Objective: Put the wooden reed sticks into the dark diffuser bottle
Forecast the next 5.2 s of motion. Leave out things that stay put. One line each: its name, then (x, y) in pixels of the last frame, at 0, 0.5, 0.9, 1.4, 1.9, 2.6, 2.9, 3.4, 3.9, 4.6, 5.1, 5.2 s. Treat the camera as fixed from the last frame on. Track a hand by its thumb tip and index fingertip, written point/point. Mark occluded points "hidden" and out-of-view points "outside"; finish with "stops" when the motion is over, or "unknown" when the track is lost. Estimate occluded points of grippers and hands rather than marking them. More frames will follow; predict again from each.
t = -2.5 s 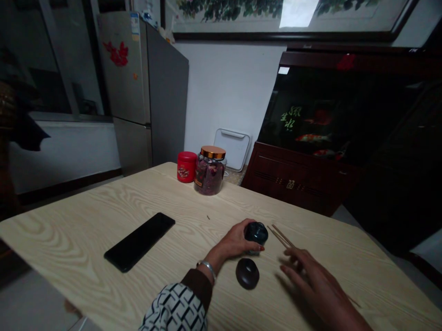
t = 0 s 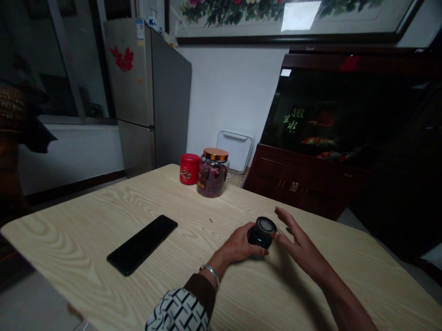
dark glass diffuser bottle: (260, 239) (259, 238) (260, 238) (262, 250) (267, 250) (267, 250) (267, 250) (267, 250) (262, 246) stops
round dark bottle cap: (266, 226) (265, 225) (266, 225) (271, 232) stops
left hand: (270, 256)/(266, 230) (269, 256)/(266, 229) (268, 255)/(266, 231) (248, 246)/(253, 224) (251, 217)/(238, 228) (252, 164)/(256, 203) (251, 171)/(253, 208) (267, 234)/(259, 223) (271, 260)/(267, 238) stops
right hand: (276, 228)/(276, 209) (265, 232)/(265, 214) (263, 232)/(267, 215) (264, 241)/(270, 221) (302, 227)/(309, 249) (386, 188)/(364, 232) (370, 193)/(353, 234) (274, 227)/(275, 223) (271, 247)/(258, 215) (270, 241)/(260, 220) (276, 245)/(259, 225) (277, 246)/(259, 225)

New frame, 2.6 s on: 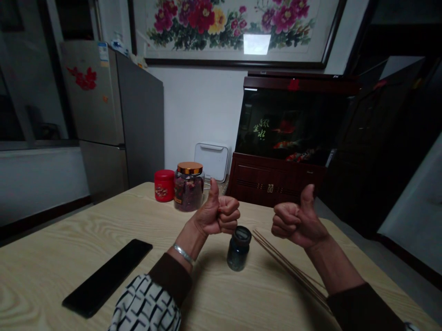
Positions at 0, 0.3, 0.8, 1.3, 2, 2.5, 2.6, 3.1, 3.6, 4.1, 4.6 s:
round dark bottle cap: (242, 235) (242, 235) (242, 235) (237, 236) (239, 235) (240, 235) (241, 235) (240, 233) (251, 276) (234, 301) (234, 301)
left hand: (213, 177)/(220, 210) (213, 183)/(218, 216) (237, 238)/(232, 229) (243, 262)/(241, 242) stops
right hand: (308, 184)/(299, 220) (301, 189)/(294, 224) (241, 230)/(244, 226) (239, 249)/(228, 222) (239, 244)/(231, 226) (246, 246)/(231, 231) (246, 247)/(230, 231) (237, 241)/(235, 230) (251, 283)/(258, 267) (254, 281)/(255, 271) (279, 256)/(279, 257)

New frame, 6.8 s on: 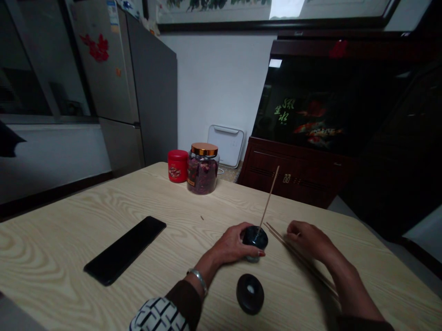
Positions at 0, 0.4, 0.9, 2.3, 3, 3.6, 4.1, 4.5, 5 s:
wooden reed stick: hidden hidden (301, 249) (278, 202) stops
wooden reed stick: hidden hidden hidden hidden hidden (306, 254) (340, 201) (312, 199) (280, 204)
right hand: (290, 234)/(290, 236) (289, 245)/(289, 244) (289, 240)/(289, 244) (281, 203)/(281, 203) (288, 239)/(290, 240) (294, 240)/(295, 244) (354, 192)/(359, 193) (317, 194)/(320, 194) (278, 204)/(279, 204)

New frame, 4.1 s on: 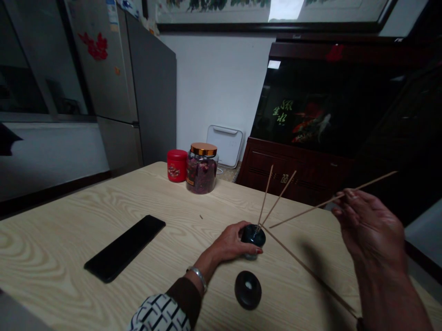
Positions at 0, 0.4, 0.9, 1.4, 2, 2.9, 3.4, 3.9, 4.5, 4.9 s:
wooden reed stick: (333, 200) (307, 197) (276, 202) (274, 199) stops
wooden reed stick: hidden hidden hidden hidden (296, 255) (317, 204) (296, 200) (278, 201) stops
right hand: (347, 191)/(352, 192) (313, 193)/(316, 193) (276, 202)/(276, 203) (286, 227)/(287, 231) (287, 245)/(284, 246) (324, 200)/(325, 198) (296, 198)/(296, 198) (273, 208)/(274, 211) (291, 207)/(286, 211) (293, 245)/(291, 245)

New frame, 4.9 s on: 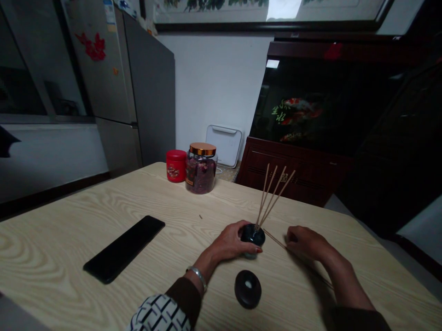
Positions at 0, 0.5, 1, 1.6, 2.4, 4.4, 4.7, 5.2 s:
wooden reed stick: hidden (294, 253) (299, 235) (307, 207) (287, 201) (275, 203) stops
wooden reed stick: hidden hidden hidden (300, 265) (300, 265) hidden (297, 195) (277, 201)

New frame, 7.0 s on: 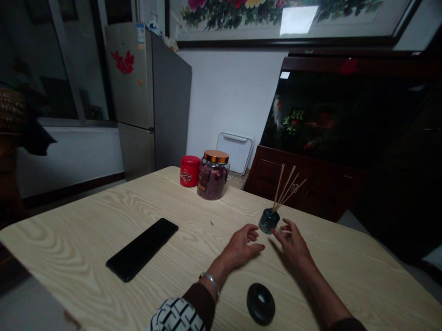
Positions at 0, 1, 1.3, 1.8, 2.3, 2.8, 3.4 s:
dark glass diffuser bottle: (269, 221) (269, 221) (269, 221) (269, 221) (267, 232) (264, 250) (262, 250)
bunch of wooden reed sticks: (285, 191) (285, 191) (285, 191) (285, 191) (285, 196) (329, 189) (304, 277)
left hand: (265, 249)/(260, 230) (293, 199)/(271, 143) (289, 214)/(273, 157) (257, 222)/(255, 212) (261, 250)/(255, 220) (274, 273)/(267, 240) (273, 274)/(267, 241)
right hand: (277, 230)/(280, 222) outside/(417, 146) outside/(403, 163) (296, 215)/(294, 209) (263, 228)/(269, 219) (312, 197)/(301, 203) (307, 285)/(305, 279)

